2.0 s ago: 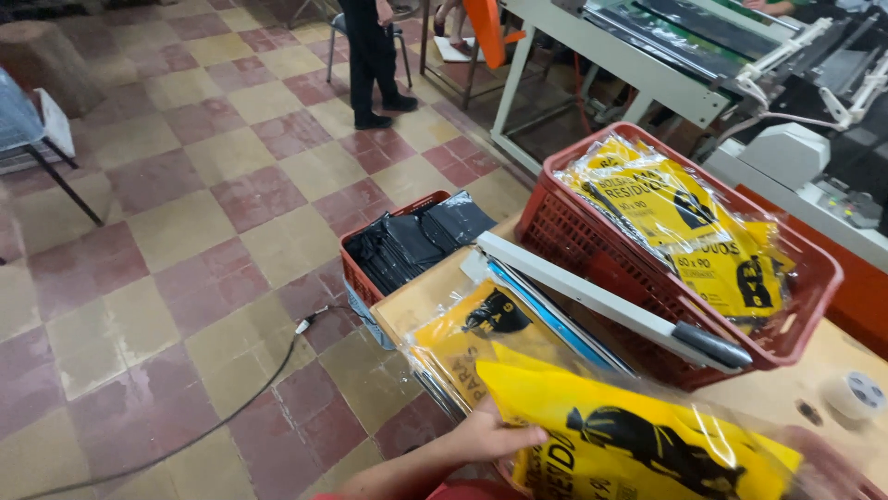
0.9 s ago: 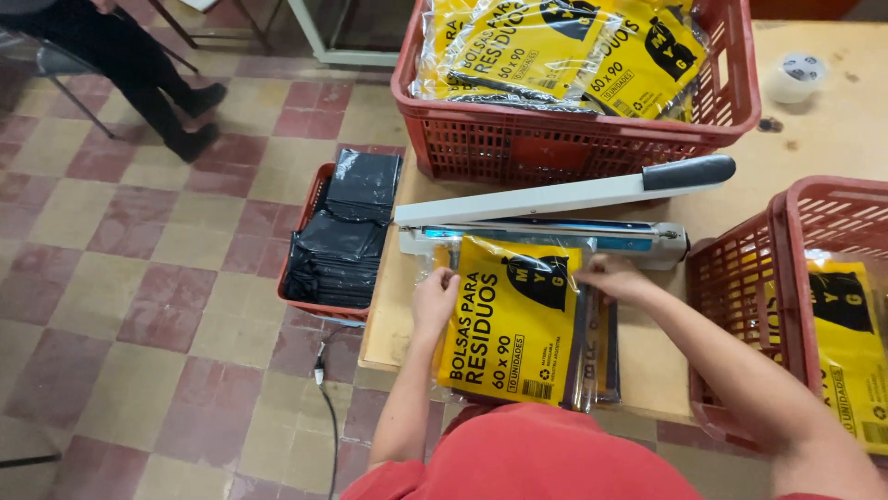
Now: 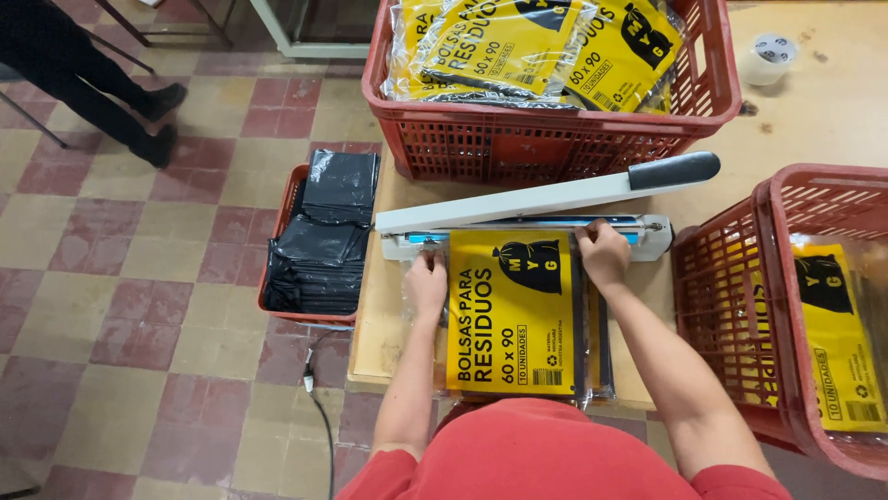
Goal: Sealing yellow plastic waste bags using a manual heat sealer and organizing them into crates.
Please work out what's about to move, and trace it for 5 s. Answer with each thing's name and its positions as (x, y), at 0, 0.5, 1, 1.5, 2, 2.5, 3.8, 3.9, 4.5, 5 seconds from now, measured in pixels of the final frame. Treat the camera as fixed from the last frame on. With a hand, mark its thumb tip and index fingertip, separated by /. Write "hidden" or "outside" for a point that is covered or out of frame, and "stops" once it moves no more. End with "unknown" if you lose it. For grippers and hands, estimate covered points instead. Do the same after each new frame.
white manual heat sealer with black-handled lever: (541, 201) (540, 201) (530, 220) (531, 220) (532, 222) (531, 222) (540, 205) stops
yellow 60x90 waste bag pack: (513, 311) (510, 310) (513, 316) (513, 301) (510, 304) (509, 312) (505, 309) (511, 291) (611, 58) (611, 58)
yellow 60x90 waste bag pack: hidden hidden hidden hidden hidden hidden (529, 389) (529, 389) (520, 336) (518, 321)
left hand: (441, 254)/(442, 258) (439, 251)/(441, 255) (443, 258)/(441, 268) (452, 274)/(449, 287) (473, 283)/(461, 294) (481, 283)/(463, 290) (418, 324)/(436, 327) (410, 316)/(430, 317) (454, 288)/(446, 278) (445, 272)/(442, 274)
right hand: (576, 227)/(584, 232) (525, 171)/(549, 177) (515, 203)/(540, 204) (517, 205)/(540, 206) (517, 207)/(541, 205) (520, 195)/(541, 202) (607, 314)/(591, 242) (558, 333)/(556, 293) (785, 99)/(788, 107) (579, 253)/(582, 249)

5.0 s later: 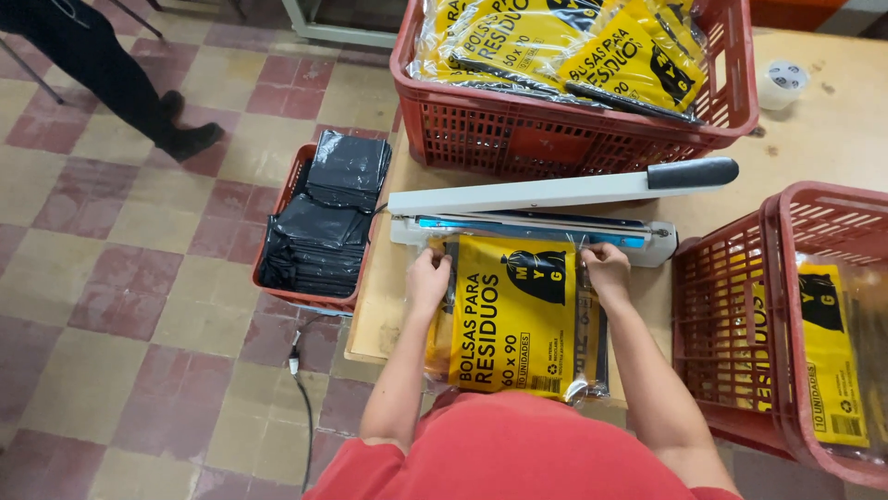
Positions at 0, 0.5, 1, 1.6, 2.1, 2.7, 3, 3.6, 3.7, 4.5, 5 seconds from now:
white manual heat sealer with black-handled lever: (555, 196) (555, 196) (548, 210) (546, 215) (545, 214) (540, 210) (559, 196) stops
yellow 60x90 waste bag pack: (516, 315) (519, 305) (521, 308) (517, 281) (517, 282) (515, 299) (515, 306) (514, 296) (516, 265) (514, 20) (514, 20)
left hand: (451, 258)/(447, 261) (453, 244)/(452, 245) (450, 242)/(449, 247) (474, 250)/(468, 260) (485, 264)/(472, 271) (482, 275)/(466, 278) (473, 274)/(471, 284) (449, 289)/(448, 278) (431, 301)/(420, 278) unknown
right hand: (583, 254)/(587, 251) (584, 235)/(597, 238) (538, 184)/(557, 191) (537, 189)/(551, 205) (535, 191)/(550, 205) (537, 187)/(553, 185) (582, 206)/(579, 213) (559, 291)/(554, 281) (568, 261)/(560, 252) outside (789, 292)/(815, 300)

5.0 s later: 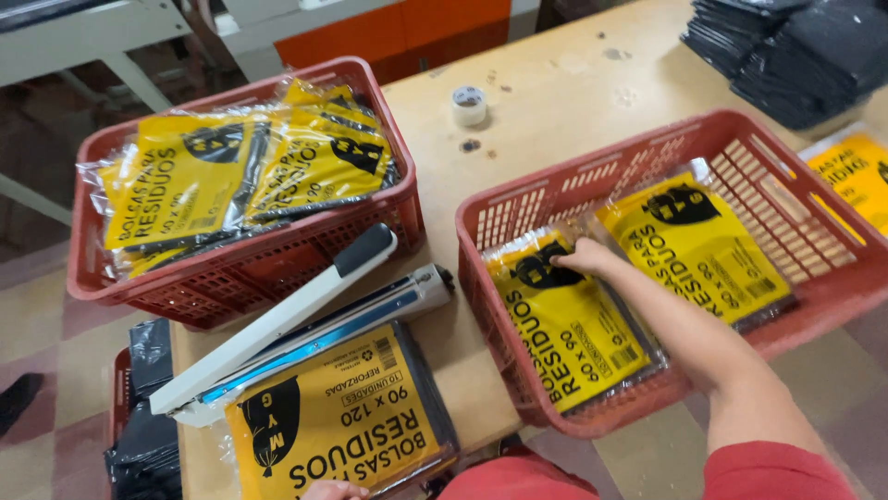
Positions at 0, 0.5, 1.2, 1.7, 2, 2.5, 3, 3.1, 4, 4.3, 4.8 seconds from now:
yellow 60x90 waste bag pack: (569, 322) (581, 321) (578, 350) outside outside (293, 454) (280, 456) (279, 452) (283, 446) (290, 447) (306, 434)
right hand: (544, 263)/(574, 253) (549, 232)/(560, 233) (616, 197)/(607, 198) unknown

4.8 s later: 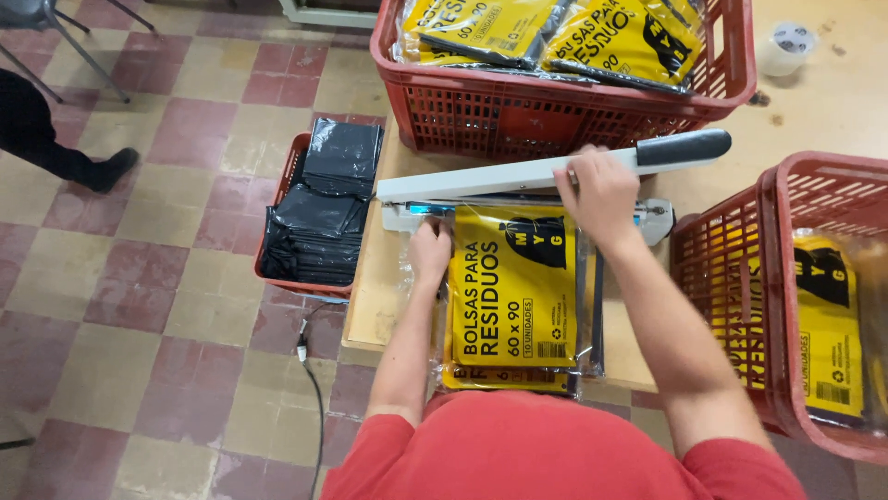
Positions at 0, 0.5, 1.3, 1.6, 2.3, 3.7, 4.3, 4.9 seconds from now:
white manual heat sealer with black-handled lever: (547, 175) (529, 197) (528, 200) (527, 198) (526, 201) (540, 180) stops
yellow 60x90 waste bag pack: (515, 287) (511, 294) (514, 301) (514, 299) (515, 293) (485, 290) (618, 37) (618, 37)
yellow 60x90 waste bag pack: (511, 379) (511, 379) (511, 379) (511, 379) (511, 379) (511, 379) (503, 314) (506, 308)
left hand: (445, 224)/(447, 227) (449, 223)/(449, 230) (483, 245)/(461, 262) (485, 249)/(461, 263) (496, 259)/(468, 266) (370, 251)/(369, 249) (446, 272)/(440, 271) (450, 256)/(447, 259)
right hand: (555, 170)/(568, 177) (534, 173)/(553, 182) (522, 185)/(549, 186) (522, 185)/(549, 184) (524, 184)/(550, 184) (537, 289)/(539, 289) (655, 174)/(659, 176) (571, 246)/(578, 244)

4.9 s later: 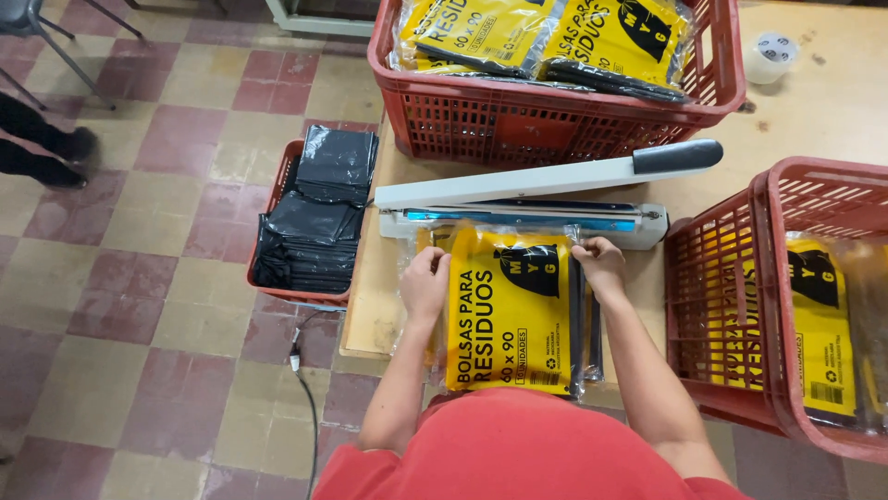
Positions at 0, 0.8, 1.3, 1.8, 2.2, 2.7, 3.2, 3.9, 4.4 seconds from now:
white manual heat sealer with black-handled lever: (541, 181) (541, 181) (541, 181) (542, 180) (526, 207) (511, 212) (509, 210) (530, 179) (543, 179)
yellow 60x90 waste bag pack: (511, 308) (502, 307) (510, 296) (510, 292) (508, 302) (499, 302) (498, 301) (511, 297) (488, 314)
left hand: (452, 258)/(449, 261) (465, 270)/(467, 279) (441, 235)/(443, 240) (438, 234)/(442, 238) (439, 237)/(444, 245) (460, 264)/(453, 277) (469, 263)/(458, 272) (476, 266)/(475, 266) (472, 311)/(453, 297)
right hand: (572, 247)/(578, 245) (564, 242)/(567, 237) (576, 227)/(584, 226) (529, 153)/(544, 157) (521, 179)/(542, 193) (519, 189)/(547, 190) (515, 188)/(543, 191) (500, 201)/(518, 175) (474, 262)/(512, 266)

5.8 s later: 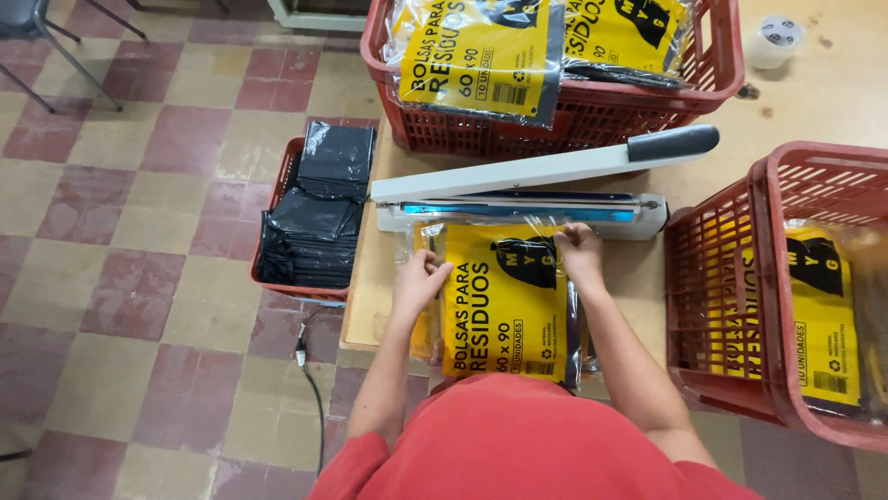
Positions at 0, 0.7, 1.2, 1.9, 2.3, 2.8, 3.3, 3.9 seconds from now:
white manual heat sealer with black-handled lever: (538, 171) (538, 171) (529, 180) (508, 196) (507, 199) (513, 195) (534, 168) (534, 168)
yellow 60x90 waste bag pack: (506, 303) (505, 284) (502, 286) (500, 292) (498, 291) (499, 286) (513, 283) (505, 294)
left hand: (455, 269)/(441, 266) (439, 226)/(444, 234) (434, 224)/(440, 234) (465, 252)/(449, 268) (471, 259)/(452, 278) (473, 264)/(449, 277) (473, 263)/(468, 276) (485, 305)/(473, 287)
right hand: (553, 235)/(559, 229) (567, 214)/(584, 203) (528, 157)/(549, 168) (523, 176)/(542, 193) (521, 177)/(541, 193) (525, 175)/(538, 183) (512, 178)/(517, 169) (496, 236)/(519, 242)

